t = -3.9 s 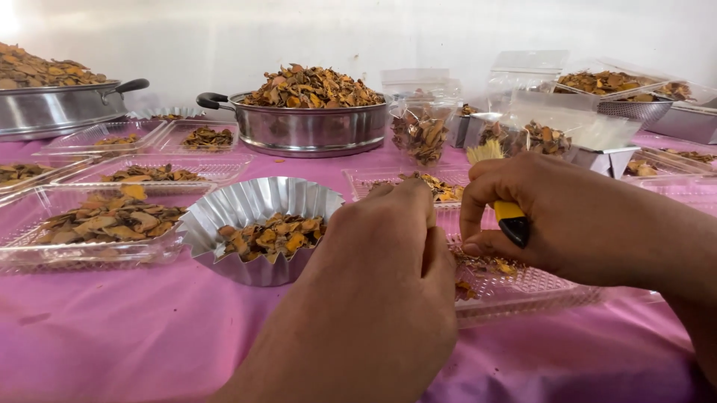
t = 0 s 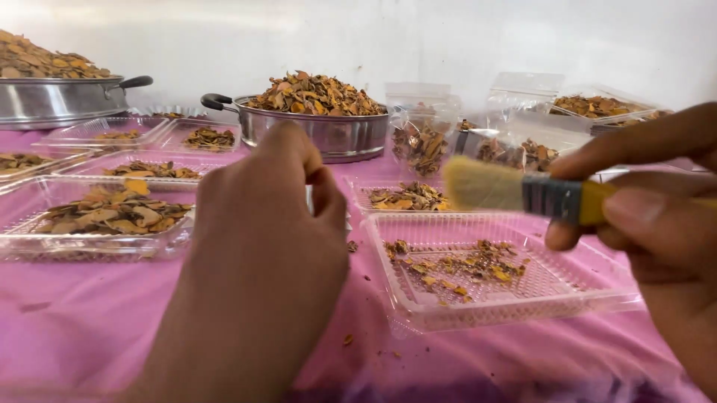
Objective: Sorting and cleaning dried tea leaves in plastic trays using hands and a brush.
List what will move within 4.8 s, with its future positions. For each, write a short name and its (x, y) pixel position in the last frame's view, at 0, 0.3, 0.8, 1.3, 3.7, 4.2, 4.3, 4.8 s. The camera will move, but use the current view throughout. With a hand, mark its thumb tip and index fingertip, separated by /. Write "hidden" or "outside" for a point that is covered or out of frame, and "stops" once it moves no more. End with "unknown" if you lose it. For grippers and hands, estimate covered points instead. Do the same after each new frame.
yellow and black handled brush: (589, 203) (513, 194) (438, 215) (485, 169) hidden hidden hidden (643, 167)
small brown dried leaf piece: (395, 247) (395, 247) (386, 250) hidden (464, 189) hidden hidden hidden
left hand: (331, 197)/(318, 228) (331, 208)/(326, 230) (347, 222)/(336, 241) (397, 184)/(400, 211) (441, 213)/(421, 240) (426, 203)/(372, 227) (420, 207)/(369, 229) (293, 193)/(280, 223)
right hand: (613, 189)/(568, 163) (470, 211)/(435, 227) (393, 254)/(405, 257) (406, 201)/(414, 218) unknown

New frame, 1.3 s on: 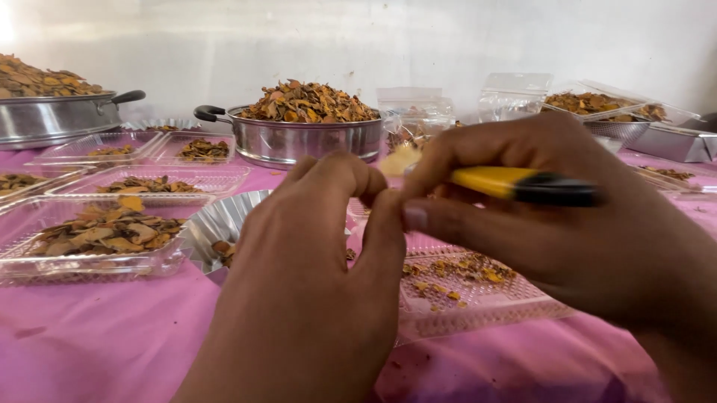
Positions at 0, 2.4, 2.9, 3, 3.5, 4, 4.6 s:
yellow and black handled brush: (482, 180) hidden hidden hidden (638, 172) (540, 237) (573, 174)
small orange-brown dried leaf piece: hidden hidden hidden hidden hidden (492, 280) (465, 195)
left hand: (397, 197)/(400, 223) (441, 224)/(422, 252) (426, 214)/(374, 240) (420, 219)/(371, 243) (296, 209)/(284, 238) (356, 223)/(352, 246) (460, 206)/(458, 263)

